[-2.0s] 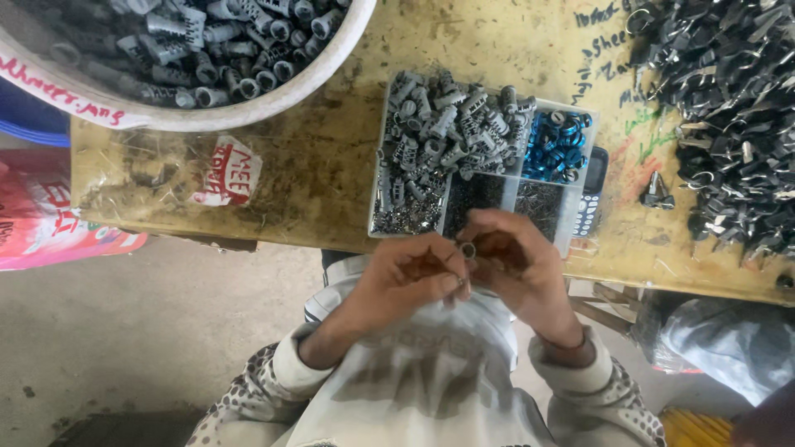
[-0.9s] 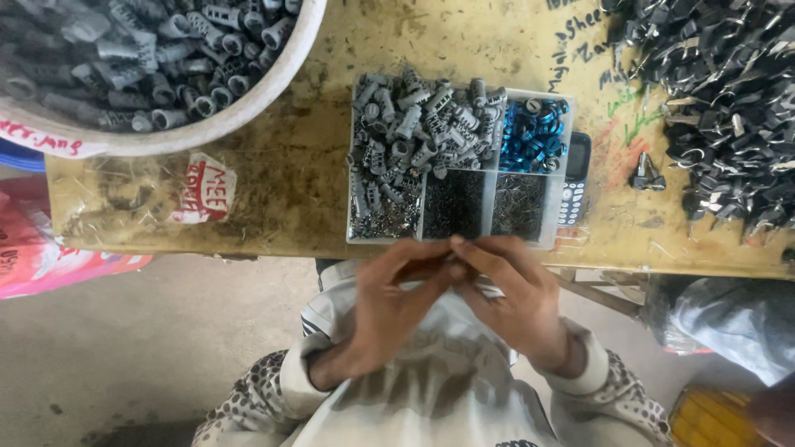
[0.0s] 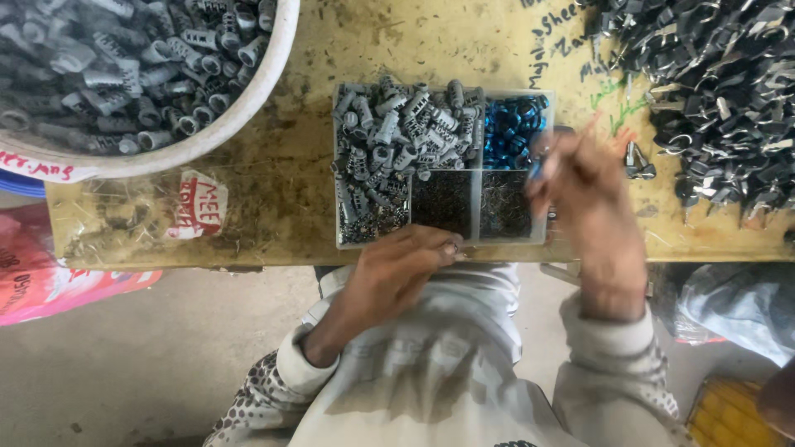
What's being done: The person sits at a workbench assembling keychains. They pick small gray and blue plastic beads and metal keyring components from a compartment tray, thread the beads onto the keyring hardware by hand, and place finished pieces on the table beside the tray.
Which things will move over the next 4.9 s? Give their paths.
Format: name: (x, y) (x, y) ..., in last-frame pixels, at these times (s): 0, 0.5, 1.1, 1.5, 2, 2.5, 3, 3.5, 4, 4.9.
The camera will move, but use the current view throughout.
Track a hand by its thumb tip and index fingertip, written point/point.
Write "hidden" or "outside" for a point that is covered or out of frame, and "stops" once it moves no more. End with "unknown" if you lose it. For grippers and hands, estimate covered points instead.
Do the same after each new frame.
gray slotted lock cylinder: (450, 250) (462, 251) (461, 251) (459, 260) (440, 244) (452, 258) (456, 256) (458, 259) (596, 148) (600, 149)
shiny blue cap: (537, 171) (475, 252) (469, 248) (464, 258) (450, 242) (461, 257) (461, 255) (532, 207) (602, 158) (606, 164)
black-headed keys on a ring: (637, 164) (637, 164) (637, 164) (637, 164) (636, 161) (626, 200) (483, 249) (471, 257) (524, 233) (617, 192)
left hand: (439, 265)/(452, 255) (449, 281)/(455, 259) (443, 280)/(456, 261) (453, 280)/(464, 249) (446, 249)/(448, 229) (450, 264)/(455, 242) (453, 266)/(458, 240) (465, 294)/(472, 271) (387, 232)/(381, 228) (416, 235)/(417, 219)
right hand: (543, 169)/(534, 152) (483, 269)/(474, 241) (481, 253)/(485, 244) (462, 264)/(468, 239) (643, 165)/(653, 164) (631, 189)/(634, 199) (502, 249)/(513, 249) (487, 280)/(483, 241) (583, 192)/(594, 166) (455, 213)/(448, 199)

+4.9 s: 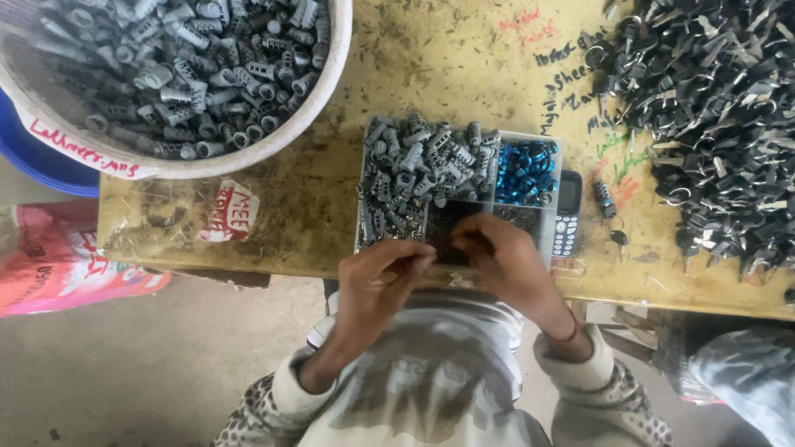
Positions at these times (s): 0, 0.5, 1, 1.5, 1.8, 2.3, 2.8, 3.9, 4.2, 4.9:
gray slotted lock cylinder: hidden hidden hidden hidden hidden hidden hidden (407, 232) (439, 273) (448, 279)
left hand: (427, 262)/(429, 248) (457, 274)/(461, 257) (453, 282)/(457, 274) (449, 281)/(454, 271) (454, 282)/(457, 271) (464, 283)/(465, 277) (464, 291)/(470, 280) (456, 349)/(458, 344) (429, 294)/(432, 291) (441, 289)/(437, 291)
right hand: (465, 245)/(459, 232) (474, 266)/(458, 269) (473, 280)/(484, 247) (530, 256)/(526, 240) (540, 250)/(530, 235) (519, 263)/(515, 254) (480, 295)/(482, 288) (388, 248)/(382, 231) (450, 301)/(432, 255) (475, 283)/(453, 268)

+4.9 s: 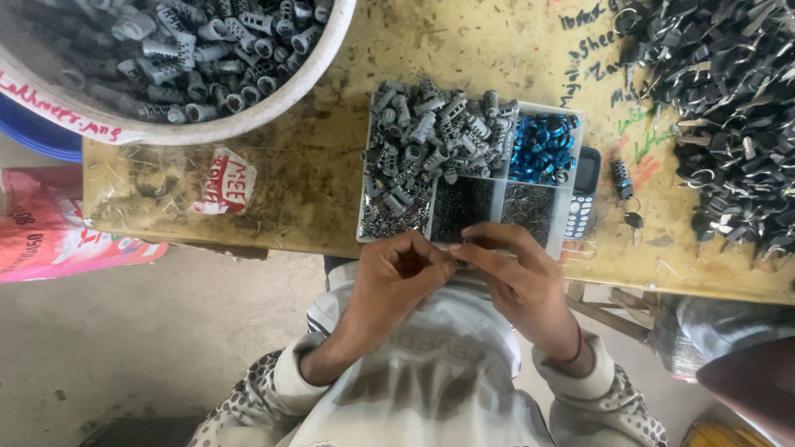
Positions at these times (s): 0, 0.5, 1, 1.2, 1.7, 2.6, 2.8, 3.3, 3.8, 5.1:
gray slotted lock cylinder: (621, 176) (621, 176) (621, 176) (621, 176) (621, 176) (621, 176) (613, 271) hidden hidden hidden
black-headed keys on a ring: (634, 220) (634, 220) (634, 220) (634, 220) (634, 220) (634, 227) (629, 238) (492, 259) hidden hidden
gray slotted lock cylinder: (453, 257) (456, 253) (472, 269) (467, 271) (477, 274) (466, 276) (478, 274) (472, 274) hidden hidden
shiny blue cap: hidden hidden (549, 175) (532, 224) (485, 274) (477, 276) (488, 275) (477, 274) hidden hidden
left hand: (446, 267)/(442, 270) (456, 276)/(454, 258) (465, 291)/(471, 278) (461, 285)/(469, 277) (458, 296)/(470, 279) (472, 285)/(478, 261) (477, 283)/(489, 263) (469, 284)/(473, 264) (442, 281)/(444, 277) (416, 246)/(402, 237)
right hand: (481, 262)/(460, 246) (464, 273)/(465, 244) (548, 172)/(552, 169) (531, 221)/(523, 205) (499, 282)/(485, 261) (622, 229)/(664, 200) (620, 241)/(642, 233) (484, 284)/(511, 270) (605, 220)/(629, 191) (481, 223)/(476, 210)

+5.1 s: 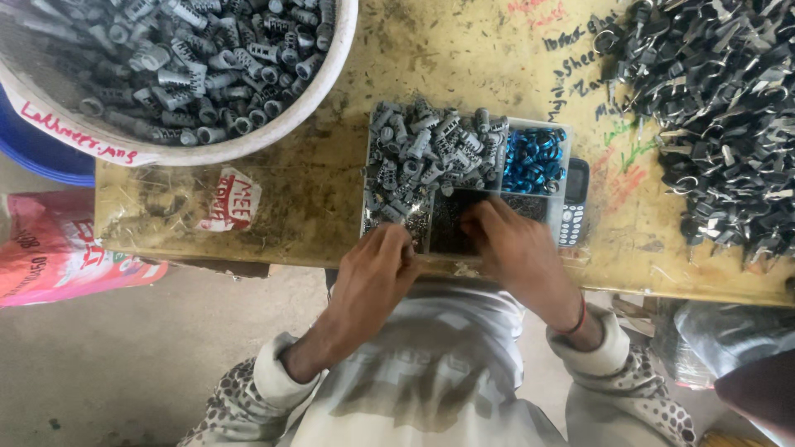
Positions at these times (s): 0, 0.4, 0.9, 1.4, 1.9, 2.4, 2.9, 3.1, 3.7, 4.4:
left hand: (414, 258)/(400, 250) (394, 244)/(398, 228) (399, 244)/(401, 232) (397, 243)/(405, 231) (398, 250)/(406, 233) (398, 246)/(400, 236) (406, 257)/(413, 240) (394, 258)/(406, 241) (410, 248)/(403, 240) (444, 257)/(448, 238)
right hand: (477, 234)/(471, 222) (474, 226)/(479, 216) (479, 222)/(484, 216) (479, 222)/(483, 213) (456, 242)/(459, 229) (460, 238)/(461, 225) (462, 238)/(460, 223) (461, 239)/(460, 224) (454, 236)/(458, 221) (482, 247)/(477, 244)

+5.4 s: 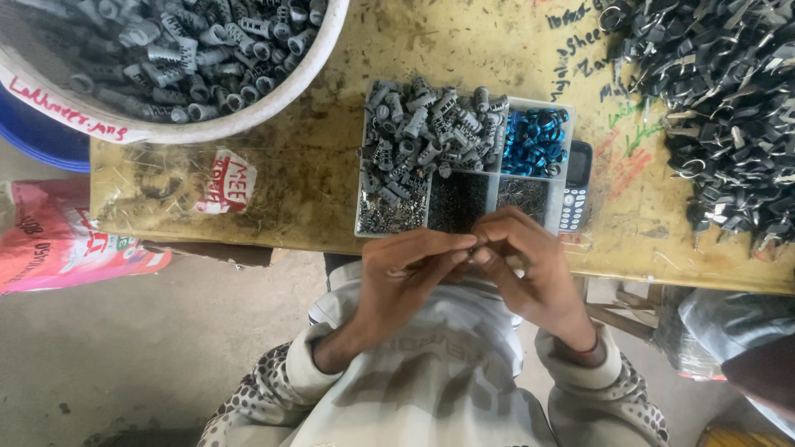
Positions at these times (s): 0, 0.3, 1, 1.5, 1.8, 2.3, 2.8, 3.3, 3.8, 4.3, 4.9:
gray slotted lock cylinder: hidden hidden hidden hidden hidden hidden hidden hidden (417, 219) (456, 239) (451, 256)
left hand: (457, 255)/(466, 236) (459, 265)/(467, 249) (454, 270)/(461, 259) (456, 246)/(461, 232) (462, 251)/(468, 240) (457, 254)/(464, 247) (456, 260)/(460, 255) (449, 285)/(454, 282) (449, 305)/(449, 303) (434, 265)/(441, 263) (440, 265)/(435, 265)
right hand: (480, 251)/(474, 243) (486, 263)/(477, 250) (478, 261)/(474, 233) (523, 227)/(528, 216) (490, 258)/(491, 243) (480, 260)/(480, 251) (472, 261)/(475, 255) (468, 282)/(457, 252) (399, 217)/(408, 200) (462, 256)/(451, 225) (457, 257)/(452, 239)

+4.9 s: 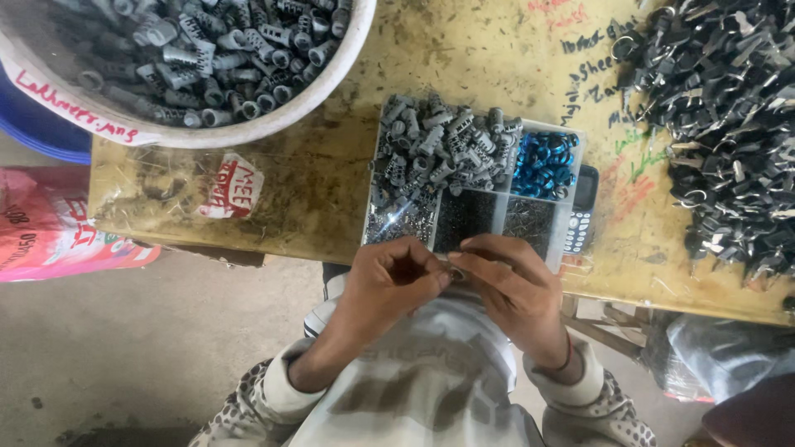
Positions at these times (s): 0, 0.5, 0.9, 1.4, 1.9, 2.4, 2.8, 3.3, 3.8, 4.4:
gray slotted lock cylinder: (455, 271) (444, 268) (444, 272) (463, 270) (467, 275) (473, 279) (468, 283) (465, 285) (461, 260) (460, 267)
shiny blue cap: hidden hidden hidden hidden (565, 173) (479, 281) (472, 284) (475, 288) (473, 261) (471, 269)
black-headed keys on a ring: hidden hidden hidden hidden hidden hidden hidden hidden (684, 95) (674, 181)
left hand: (443, 279)/(438, 279) (436, 278)/(430, 281) (435, 273)/(434, 274) (450, 288)/(451, 268) (454, 286)/(462, 280) (450, 298)/(460, 290) (443, 314)/(470, 283) (472, 292)/(479, 273) (463, 268)/(475, 247) (467, 279)/(474, 256)
right hand: (460, 272)/(458, 255) (461, 273)/(453, 259) (466, 281)/(459, 260) (458, 298)/(456, 249) (574, 173)/(574, 169) (490, 282)/(483, 271) (479, 287)/(480, 265) (495, 286)/(483, 255) (662, 77)/(669, 79) (713, 177)/(698, 172)

